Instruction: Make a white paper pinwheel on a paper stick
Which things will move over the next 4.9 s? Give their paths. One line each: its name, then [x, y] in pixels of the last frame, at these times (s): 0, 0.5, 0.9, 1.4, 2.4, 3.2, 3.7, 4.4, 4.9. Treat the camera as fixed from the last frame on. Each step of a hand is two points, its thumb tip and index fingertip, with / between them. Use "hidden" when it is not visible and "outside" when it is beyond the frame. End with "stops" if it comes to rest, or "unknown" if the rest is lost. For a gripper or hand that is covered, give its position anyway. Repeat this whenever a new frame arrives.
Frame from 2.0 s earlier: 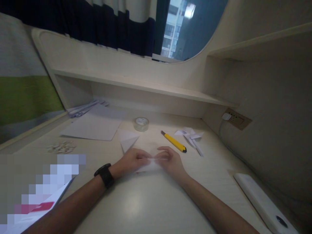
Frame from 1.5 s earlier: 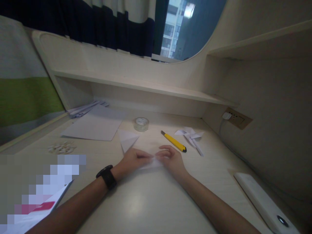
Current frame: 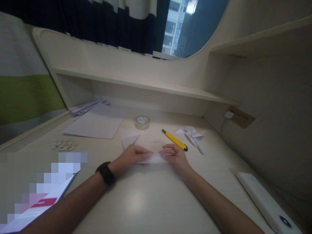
left hand: [153, 156]/[153, 160] [151, 157]/[154, 158] [152, 158]/[155, 157] [149, 155]/[152, 153] [151, 155]/[153, 156] [151, 156]/[152, 154] [151, 156]/[153, 156] [152, 158]/[152, 157] [152, 160]/[152, 165]
right hand: [161, 157]/[164, 148] [160, 159]/[162, 150] [160, 158]/[162, 150] [163, 157]/[165, 150] [161, 156]/[164, 150] [160, 157]/[163, 151] [159, 160]/[162, 152] [158, 159]/[161, 153] [158, 160]/[159, 156]

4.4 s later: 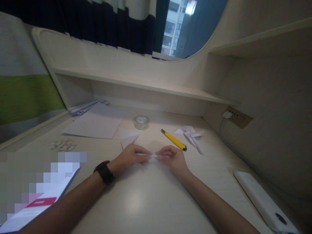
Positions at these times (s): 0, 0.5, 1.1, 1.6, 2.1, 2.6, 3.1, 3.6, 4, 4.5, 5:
white paper strip for the stick: [154, 156] [154, 157] [154, 156] [154, 160] [155, 162] [153, 163] [154, 160] [153, 158] [152, 157] [152, 159] [154, 159]
left hand: [152, 157]/[152, 157] [151, 159]/[151, 164] [152, 158]/[155, 159] [154, 160]/[155, 162] [155, 162]/[156, 164] [154, 165]/[156, 163] [154, 162]/[156, 158] [152, 160]/[151, 153] [152, 157]/[149, 154] [152, 160]/[151, 160] [150, 160]/[152, 160]
right hand: [157, 158]/[161, 153] [157, 160]/[159, 155] [159, 161]/[157, 159] [160, 163]/[158, 163] [160, 164]/[160, 165] [162, 167]/[160, 166] [162, 162]/[159, 160] [161, 161]/[158, 161] [159, 160]/[153, 158] [156, 160]/[155, 165] [156, 163]/[155, 164]

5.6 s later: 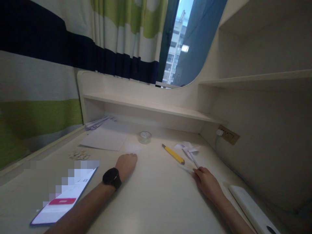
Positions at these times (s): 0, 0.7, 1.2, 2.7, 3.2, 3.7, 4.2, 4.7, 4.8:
white paper strip for the stick: [188, 170] [172, 160] [146, 147] [149, 148] stops
creased white paper square: [132, 149] [131, 149] [140, 165] [157, 159] [156, 165] [155, 162] [159, 163] [158, 169] [158, 168]
left hand: [133, 160]/[134, 161] [138, 159]/[139, 152] [130, 177]/[139, 172] [161, 171]/[163, 173] [153, 153]/[153, 153] [149, 156]/[148, 151] [149, 162]/[149, 160] [145, 163]/[148, 161] [143, 163]/[148, 161]
right hand: [194, 173]/[192, 173] [178, 165]/[177, 163] [150, 150]/[150, 147] [162, 164]/[163, 158] [163, 168]/[166, 158] [168, 162]/[171, 153] [170, 163]/[168, 161] [173, 168]/[170, 164] [175, 172]/[171, 168]

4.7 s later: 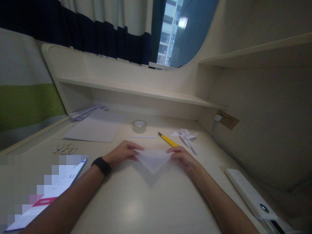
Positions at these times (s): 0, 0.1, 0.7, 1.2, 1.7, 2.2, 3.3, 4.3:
creased white paper square: [154, 159] [153, 159] [159, 167] [153, 177] [150, 181] [145, 177] [151, 176] [161, 163]
left hand: [140, 153]/[144, 151] [138, 154]/[143, 151] [145, 156]/[155, 155] [155, 165]/[152, 168] [152, 166]/[150, 170] [146, 163]/[142, 167] [145, 164]/[142, 168] [139, 141]/[138, 145]
right hand: [170, 156]/[167, 152] [172, 160]/[168, 156] [163, 165]/[167, 168] [156, 173]/[162, 172] [160, 169]/[159, 171] [179, 170]/[177, 172] [159, 162]/[163, 165] [170, 154]/[173, 158]

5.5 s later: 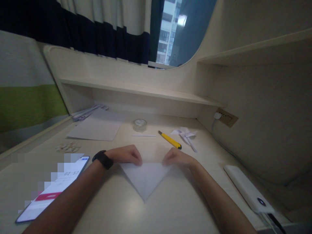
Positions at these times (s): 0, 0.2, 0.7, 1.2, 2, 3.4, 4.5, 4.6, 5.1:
creased white paper square: [145, 177] [144, 170] [143, 157] [141, 158] [150, 163] [151, 148] [152, 159] [151, 160] [157, 169]
left hand: [142, 165]/[139, 169] [138, 160]/[136, 163] [140, 150]/[135, 155] [139, 152]/[135, 157] [142, 154]/[140, 159] [151, 153]/[150, 155] [139, 147]/[141, 148] [142, 147]/[142, 149] [148, 150]/[149, 150]
right hand: [165, 166]/[165, 169] [173, 159]/[172, 162] [155, 169]/[146, 160] [155, 168]/[146, 162] [162, 158]/[153, 151] [150, 166]/[156, 140] [172, 156]/[167, 153] [173, 156]/[167, 154] [162, 161]/[164, 165]

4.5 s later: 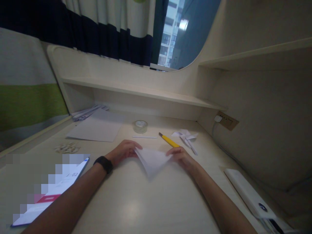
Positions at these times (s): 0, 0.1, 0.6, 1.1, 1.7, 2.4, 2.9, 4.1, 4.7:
creased white paper square: [152, 161] [152, 162] [158, 172] [149, 183] [148, 183] [146, 164] [146, 161] [146, 158] [148, 156]
left hand: [140, 149]/[142, 150] [143, 149]/[143, 151] [149, 153]/[149, 152] [148, 166]/[146, 171] [144, 166]/[141, 170] [141, 152]/[137, 157] [142, 150]/[138, 156] [138, 148]/[139, 141] [144, 149]/[147, 130]
right hand: [173, 159]/[168, 155] [174, 159]/[168, 156] [162, 163]/[164, 168] [157, 173]/[158, 177] unknown

